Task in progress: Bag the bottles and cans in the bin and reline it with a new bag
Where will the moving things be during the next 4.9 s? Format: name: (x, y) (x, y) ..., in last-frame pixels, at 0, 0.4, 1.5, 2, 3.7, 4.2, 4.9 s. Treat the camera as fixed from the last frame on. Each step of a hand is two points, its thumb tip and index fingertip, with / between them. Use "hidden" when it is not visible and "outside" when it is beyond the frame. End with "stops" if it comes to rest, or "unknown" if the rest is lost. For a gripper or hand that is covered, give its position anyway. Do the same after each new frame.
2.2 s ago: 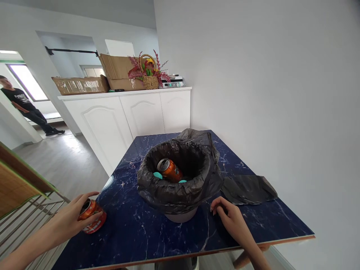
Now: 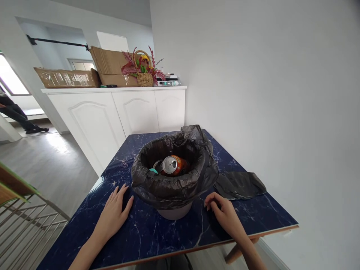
filled black trash bag: (173, 182) (173, 182) (168, 146) (171, 145) outside (121, 177) (147, 232)
left hand: (132, 199)/(129, 186) (132, 200)/(130, 188) (121, 112)/(113, 104) (147, 91)/(139, 88) unknown
right hand: (211, 202)/(206, 205) (209, 202)/(205, 205) (213, 110)/(220, 122) (211, 111)/(214, 112) (145, 167)/(136, 189) (196, 135)/(188, 141) (243, 180)/(228, 176)

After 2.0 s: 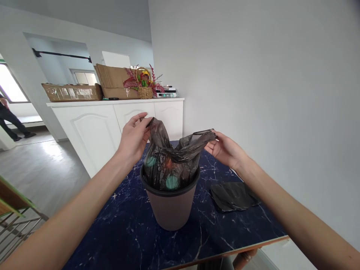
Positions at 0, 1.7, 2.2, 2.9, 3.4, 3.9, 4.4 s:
filled black trash bag: (173, 161) (25, 260) (130, 195) (153, 248) (149, 256) (146, 249) (155, 244)
right hand: (208, 131)/(211, 132) (155, 189)/(147, 207) (195, 156)/(189, 160) (237, 195)/(224, 191) (196, 221)/(204, 237) (193, 237)/(186, 237) (194, 222)/(198, 220)

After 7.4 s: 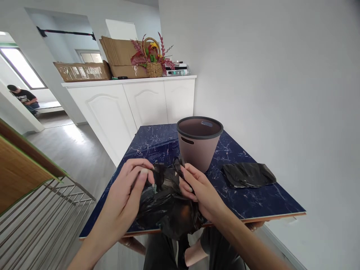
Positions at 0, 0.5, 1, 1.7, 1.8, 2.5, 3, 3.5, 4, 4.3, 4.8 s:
filled black trash bag: (168, 202) (164, 207) (176, 203) (171, 208) (172, 210) (170, 214) (169, 214) (170, 211) (165, 214) (165, 213) (254, 218)
left hand: (145, 171)/(149, 185) (140, 162)/(142, 184) (167, 192)/(172, 198) (175, 205)/(161, 161) (170, 200)/(171, 174) (167, 194)/(166, 196) (170, 175)/(172, 185) (152, 172)/(156, 177) (151, 174)/(158, 179) (150, 178)/(158, 179) (144, 180)/(148, 185)
right hand: (180, 167)/(185, 179) (175, 183)/(180, 198) (168, 206)/(162, 174) (173, 175)/(161, 189) (175, 173)/(164, 193) (182, 187)/(177, 190) (178, 189)/(172, 192) (199, 218)/(195, 215) (176, 204)/(176, 187) (182, 199)/(175, 198) (276, 203)/(277, 202)

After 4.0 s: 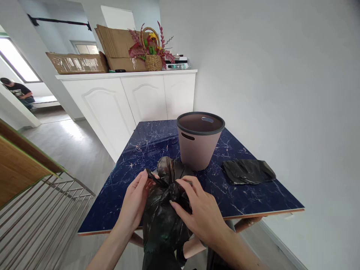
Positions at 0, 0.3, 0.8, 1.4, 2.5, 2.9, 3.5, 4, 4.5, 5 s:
filled black trash bag: (165, 210) (165, 209) (256, 215) (240, 139) (233, 142) stops
new black trash bag: (248, 171) (248, 171) (248, 171) (248, 171) (237, 168) (241, 168) (234, 168) (233, 168) (233, 167) (206, 193)
left hand: (150, 170)/(157, 175) (149, 174)/(157, 175) (142, 176)/(147, 181) (152, 183)/(153, 185) (155, 183)/(155, 186) (156, 184)/(156, 187) (158, 189)/(159, 192) (161, 193)/(162, 195) (161, 192)/(162, 194) (168, 194)/(171, 188)
right hand: (176, 200)/(175, 183) (182, 196)/(174, 194) (278, 200)/(279, 198) (253, 130)/(254, 129) (244, 159)/(249, 156) (231, 182)/(234, 176) (238, 180)/(241, 179) (240, 178)/(241, 178) (238, 174)/(239, 177) (220, 192)/(214, 184)

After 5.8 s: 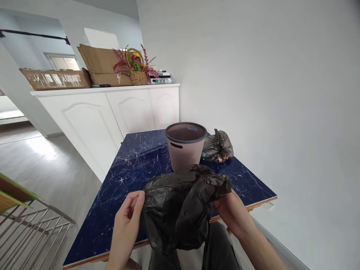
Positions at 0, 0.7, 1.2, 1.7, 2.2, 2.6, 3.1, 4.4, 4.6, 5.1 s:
new black trash bag: (183, 206) (181, 206) (179, 206) (152, 213) (179, 211) (179, 212) (187, 107) (185, 145) (180, 139) (182, 128)
left hand: (146, 194)/(146, 197) (173, 225)/(168, 216) (137, 185)/(135, 194) (70, 175)/(90, 178) (161, 212)/(163, 210) (164, 203)/(163, 214) (160, 128)/(161, 136) (160, 141)/(159, 149) (148, 128)/(150, 136) (150, 123)/(148, 124)
right hand: (214, 180)/(210, 183) (194, 187)/(200, 174) (222, 214)/(215, 187) (237, 202)/(223, 174) unknown

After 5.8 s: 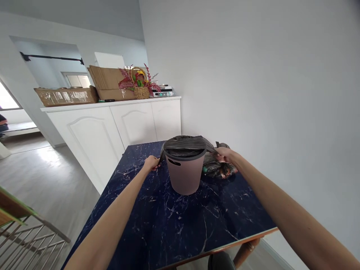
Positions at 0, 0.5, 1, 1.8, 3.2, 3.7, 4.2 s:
new black trash bag: (187, 147) (187, 148) (188, 159) (184, 161) (246, 178) (243, 178) (247, 172)
mauve plastic bin: (185, 168) (185, 168) (185, 168) (182, 181) (233, 197) (232, 198) (237, 195)
left hand: (162, 154)/(160, 152) (164, 152)/(163, 157) (166, 186)/(168, 183) (148, 190)/(149, 192) (152, 191)/(152, 194) stops
right hand: (209, 141)/(207, 142) (208, 154)/(207, 150) (220, 185)/(214, 183) (187, 170)/(199, 169) (236, 179)/(231, 180) (246, 185)/(258, 193) (254, 183)/(245, 165)

